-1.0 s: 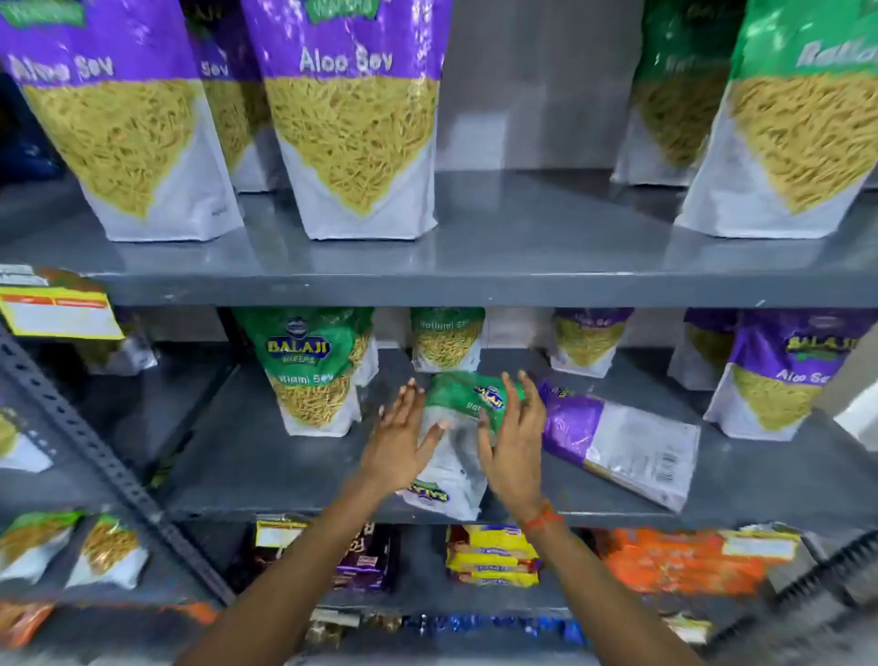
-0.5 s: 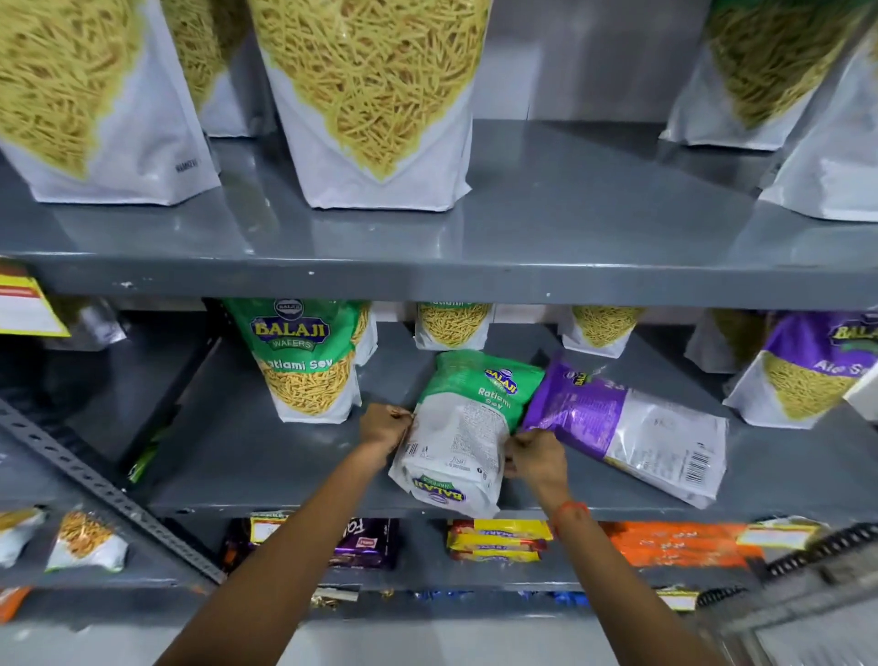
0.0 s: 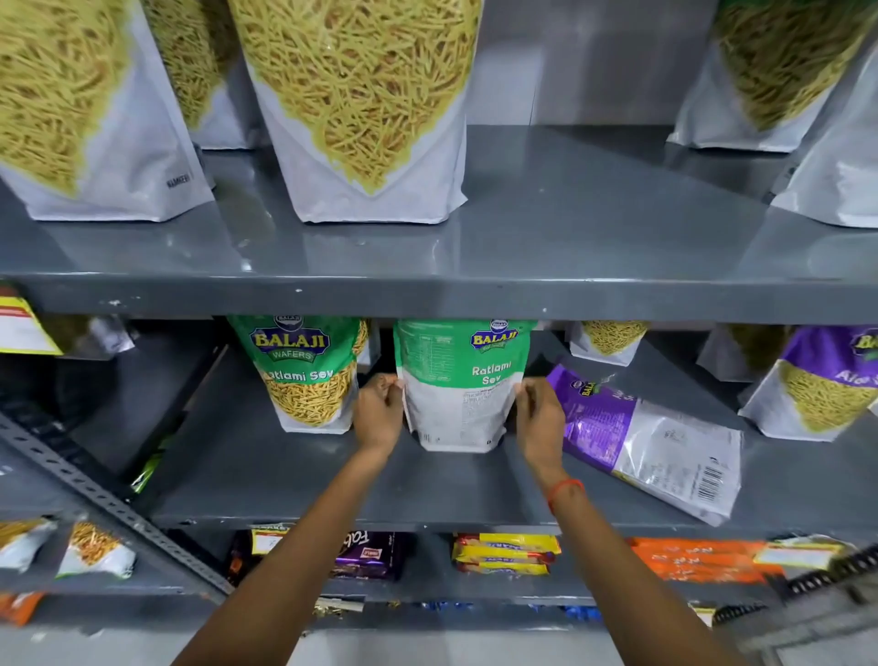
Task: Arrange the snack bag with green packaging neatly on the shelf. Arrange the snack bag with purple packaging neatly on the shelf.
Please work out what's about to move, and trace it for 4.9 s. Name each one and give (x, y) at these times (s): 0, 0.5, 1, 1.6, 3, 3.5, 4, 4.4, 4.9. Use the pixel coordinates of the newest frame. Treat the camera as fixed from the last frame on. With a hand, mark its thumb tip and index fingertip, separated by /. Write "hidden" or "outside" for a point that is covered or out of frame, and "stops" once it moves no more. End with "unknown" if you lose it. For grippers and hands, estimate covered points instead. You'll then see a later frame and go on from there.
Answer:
purple Balaji Aloo Sev bag: (648, 442) (648, 442) (648, 442) (648, 442) (656, 384) (649, 380) (639, 376) (668, 371) (666, 359)
left hand: (396, 385)/(397, 385) (472, 433)/(442, 403) (462, 421)/(430, 394) (465, 426)/(409, 402) (693, 443)/(657, 424) (679, 416)/(632, 388) (635, 402)/(619, 380) (755, 423)/(723, 375) (786, 431)/(763, 414)
right hand: (523, 390)/(519, 397) (522, 416)/(507, 405) (511, 399)/(514, 364) (493, 404)/(517, 362) (712, 422)/(708, 411) (694, 456)/(691, 433) (665, 413)/(683, 388) (779, 411)/(795, 381) (838, 426)/(851, 394)

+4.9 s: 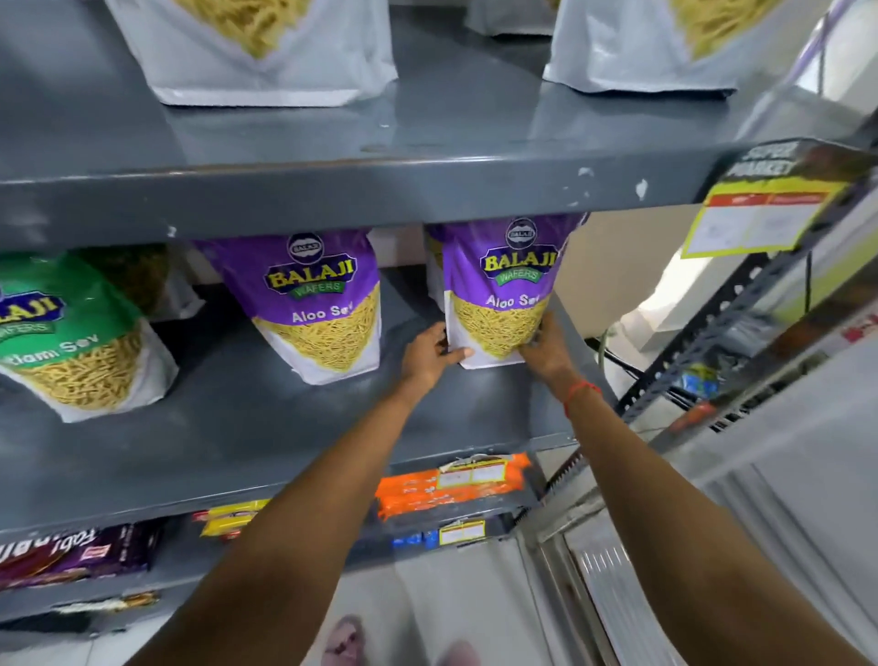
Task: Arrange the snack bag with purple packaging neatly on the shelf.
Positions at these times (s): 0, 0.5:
purple Balaji Aloo Sev bag: (505, 288) (560, 331)
left hand: (468, 356)/(458, 340) (511, 422)/(494, 398)
right hand: (508, 344)/(528, 310) (560, 409)/(574, 361)

